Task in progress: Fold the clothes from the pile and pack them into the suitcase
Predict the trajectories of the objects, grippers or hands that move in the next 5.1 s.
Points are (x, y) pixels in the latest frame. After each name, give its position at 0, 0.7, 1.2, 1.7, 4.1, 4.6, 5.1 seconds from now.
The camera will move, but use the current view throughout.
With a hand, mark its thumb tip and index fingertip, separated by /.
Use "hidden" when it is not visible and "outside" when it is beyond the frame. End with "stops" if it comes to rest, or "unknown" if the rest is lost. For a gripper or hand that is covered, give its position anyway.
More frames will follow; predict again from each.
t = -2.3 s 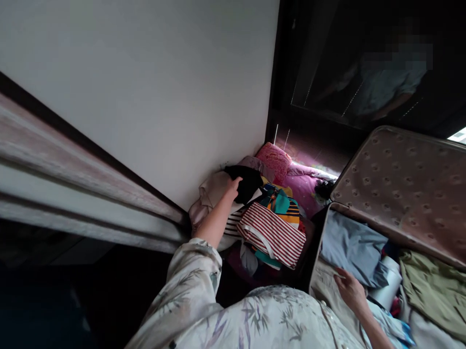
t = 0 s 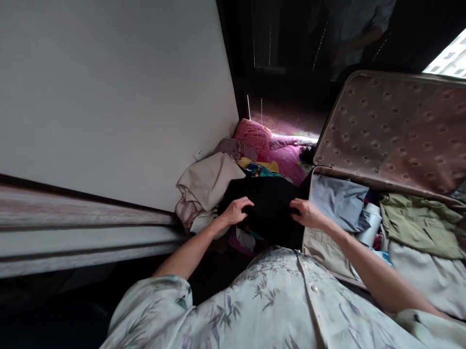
left hand: (245, 213)/(254, 206) (239, 202)/(244, 188) (240, 196)/(247, 192) (240, 185)/(235, 180) unknown
right hand: (293, 213)/(290, 211) (285, 209)/(278, 202) (290, 202)/(287, 192) (298, 195)/(297, 193) unknown

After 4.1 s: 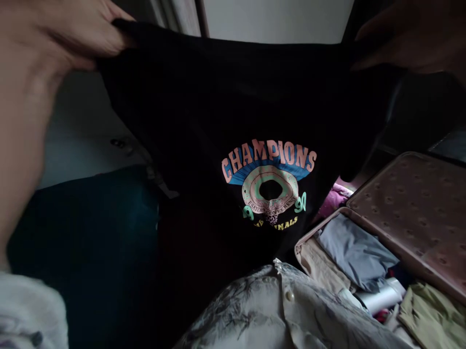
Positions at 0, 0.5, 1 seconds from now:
black printed T-shirt: (251, 145) (252, 170) (264, 177)
left hand: (148, 52)/(148, 40) (287, 121)/(284, 104) (260, 131)/(260, 126)
right hand: (358, 58)/(363, 35) (282, 51)/(286, 64) (264, 127)/(264, 120)

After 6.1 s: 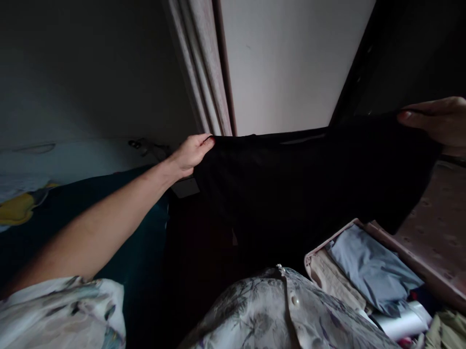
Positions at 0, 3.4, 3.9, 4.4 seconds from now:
black printed T-shirt: (302, 194) hidden hidden (303, 210)

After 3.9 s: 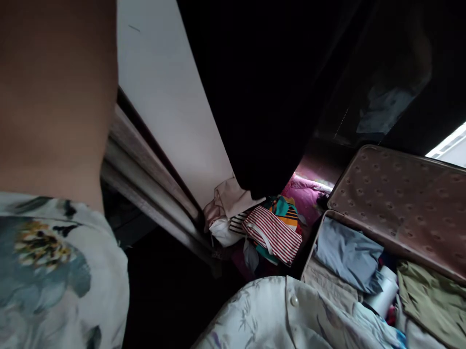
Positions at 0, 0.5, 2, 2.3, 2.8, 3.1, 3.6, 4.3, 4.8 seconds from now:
black printed T-shirt: hidden (303, 245) (264, 210) (266, 211) (264, 207) (263, 203) (292, 186) (398, 284) (367, 290)

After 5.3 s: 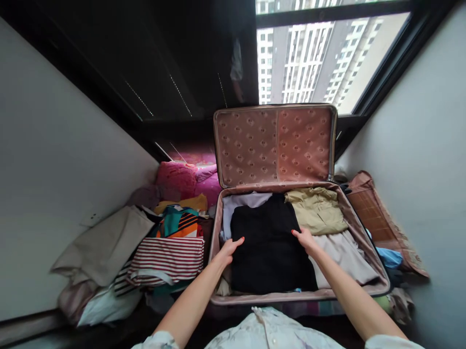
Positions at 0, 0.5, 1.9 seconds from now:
black printed T-shirt: (271, 247) (268, 235) (260, 261)
left hand: (249, 237)/(246, 238) (235, 228)/(228, 216) (234, 269)/(242, 249)
right hand: (291, 229)/(291, 231) (305, 220)/(304, 207) (291, 286)/(292, 284)

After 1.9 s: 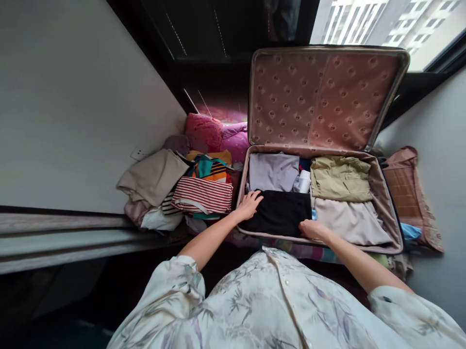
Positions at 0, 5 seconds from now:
black printed T-shirt: (278, 212) (305, 203)
right hand: (303, 235)/(303, 234) (221, 209)/(240, 166)

